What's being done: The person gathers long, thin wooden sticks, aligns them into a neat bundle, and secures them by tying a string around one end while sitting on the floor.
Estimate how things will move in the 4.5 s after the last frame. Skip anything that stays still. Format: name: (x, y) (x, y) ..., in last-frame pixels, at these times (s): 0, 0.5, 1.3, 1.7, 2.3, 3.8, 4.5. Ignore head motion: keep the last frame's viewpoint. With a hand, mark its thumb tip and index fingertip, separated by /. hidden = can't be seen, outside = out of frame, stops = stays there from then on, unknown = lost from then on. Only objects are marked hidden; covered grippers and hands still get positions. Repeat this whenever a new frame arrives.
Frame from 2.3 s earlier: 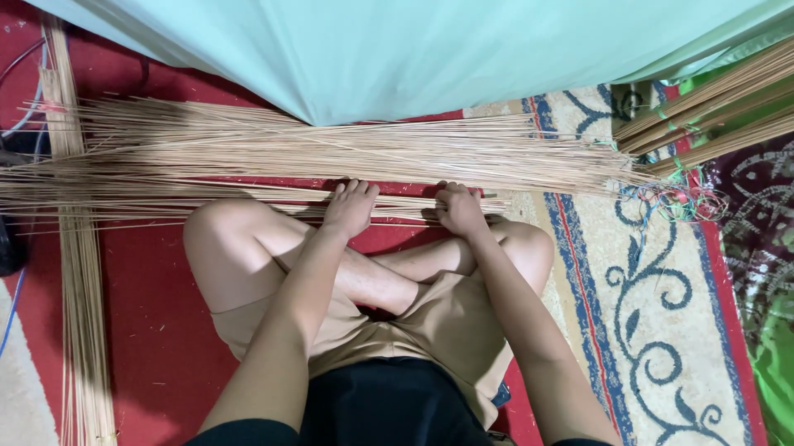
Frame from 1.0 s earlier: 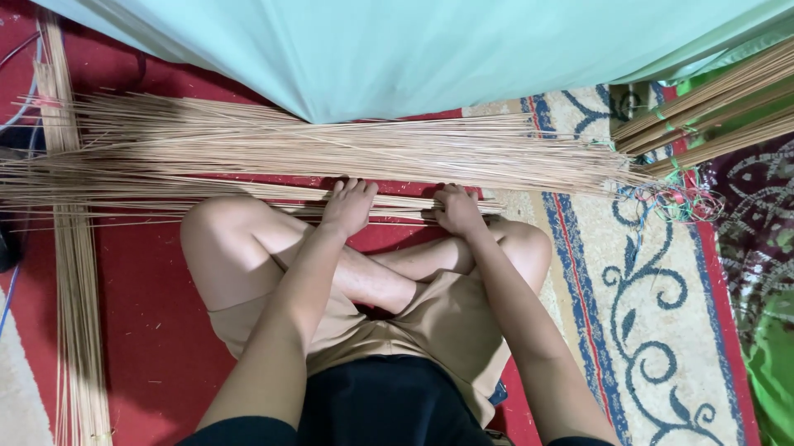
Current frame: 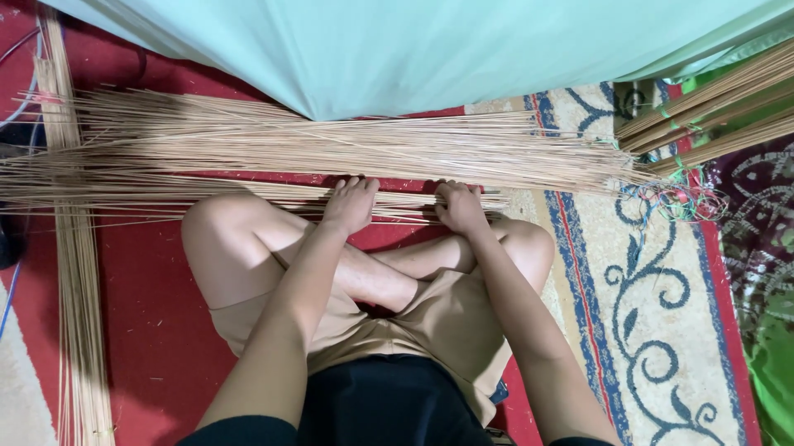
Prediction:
left hand: (370, 207)/(373, 195) (368, 211)/(374, 195) (370, 213)/(374, 193) (370, 227)/(378, 195) (373, 215)/(367, 213) (374, 216)/(374, 206) (381, 216)/(376, 200)
right hand: (439, 209)/(438, 199) (439, 215)/(436, 203) (429, 220)/(433, 202) (423, 234)/(431, 202) (432, 220)/(435, 211) stops

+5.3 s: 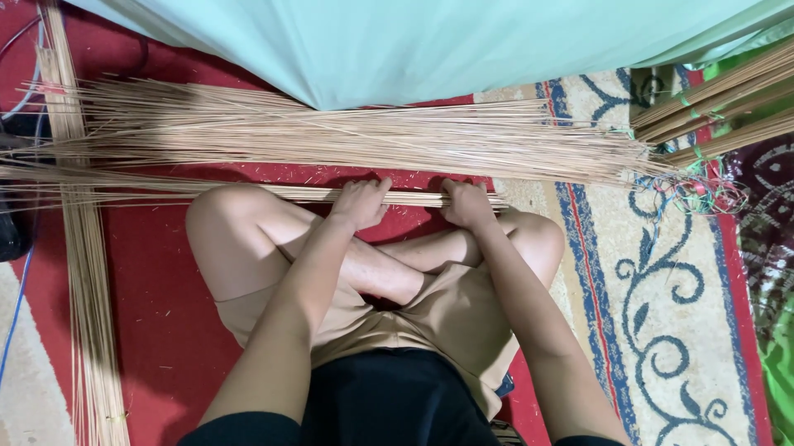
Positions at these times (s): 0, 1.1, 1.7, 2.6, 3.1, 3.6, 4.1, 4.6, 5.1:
small bundle of thin wooden sticks: (283, 193) (285, 189) (286, 191) (286, 191) (289, 190) (289, 190) (287, 191) (293, 189) (342, 181)
left hand: (384, 207)/(387, 187) (396, 205)/(387, 187) (384, 198)/(380, 189) (387, 195)/(380, 191) (388, 193)/(379, 190) (387, 193)/(379, 189) (387, 196)/(378, 189) (395, 196)/(388, 187) (446, 192)/(445, 179)
right hand: (445, 211)/(444, 195) (445, 207)/(446, 193) (452, 200)/(453, 186) (516, 200)/(505, 169) (558, 188)/(546, 183) (543, 208)/(544, 191) (597, 190)/(601, 190) (597, 183)/(584, 182) (596, 177)/(620, 158)

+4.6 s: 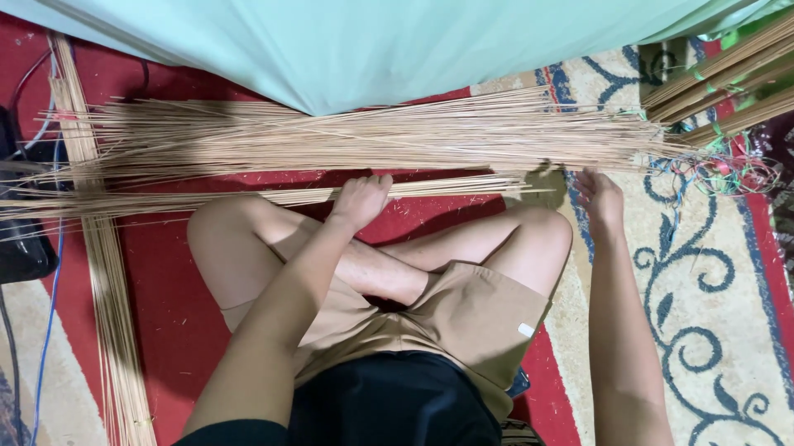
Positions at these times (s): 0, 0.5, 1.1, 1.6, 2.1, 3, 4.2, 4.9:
small bundle of thin wooden sticks: (288, 197) (332, 187) (348, 192) (364, 194) (372, 200) (363, 197) (344, 226) (371, 185)
left hand: (389, 197)/(382, 189) (439, 191)/(438, 178) (446, 199)/(450, 182) (478, 200)/(479, 185) (509, 206)/(506, 194) (529, 205)/(522, 203) (491, 207)/(488, 220) (447, 160)/(461, 203)
right hand: (597, 171)/(586, 171) (593, 165)/(619, 144) (599, 170)/(587, 160) (624, 159)/(591, 156) (621, 159)/(572, 156) (549, 216)/(554, 188) (578, 226)/(579, 222) (568, 234)/(579, 232)

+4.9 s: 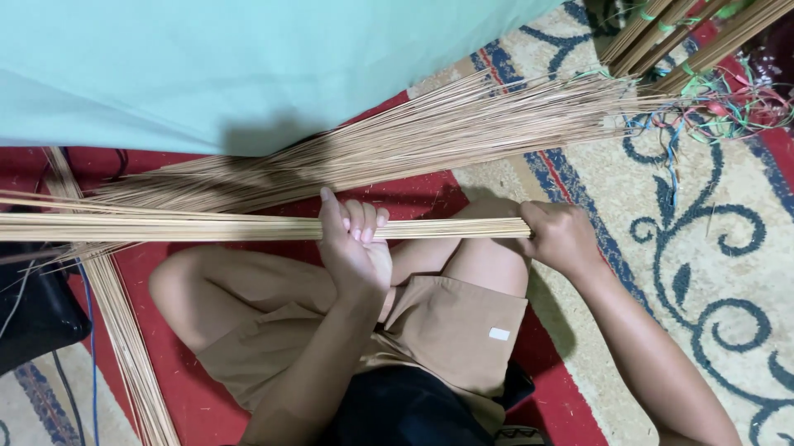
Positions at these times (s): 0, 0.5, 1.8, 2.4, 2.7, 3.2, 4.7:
small bundle of thin wooden sticks: (267, 228) (269, 236) (295, 232) (314, 196) (349, 182) (349, 182) (340, 187)
blue string: (671, 151) (671, 151) (671, 151) (671, 151) (671, 151) (674, 142) outside
left hand: (321, 192)/(344, 232) (323, 200)/(344, 241) (472, 288)/(469, 271) (477, 192)/(469, 197) (469, 177)/(463, 186) (457, 176)/(456, 181) (449, 177)/(453, 182)
right hand: (516, 229)/(526, 225) (508, 258)/(523, 249) (533, 245)/(549, 247) (552, 199)/(562, 194) (567, 200)/(580, 154) (680, 151)/(679, 145) outside

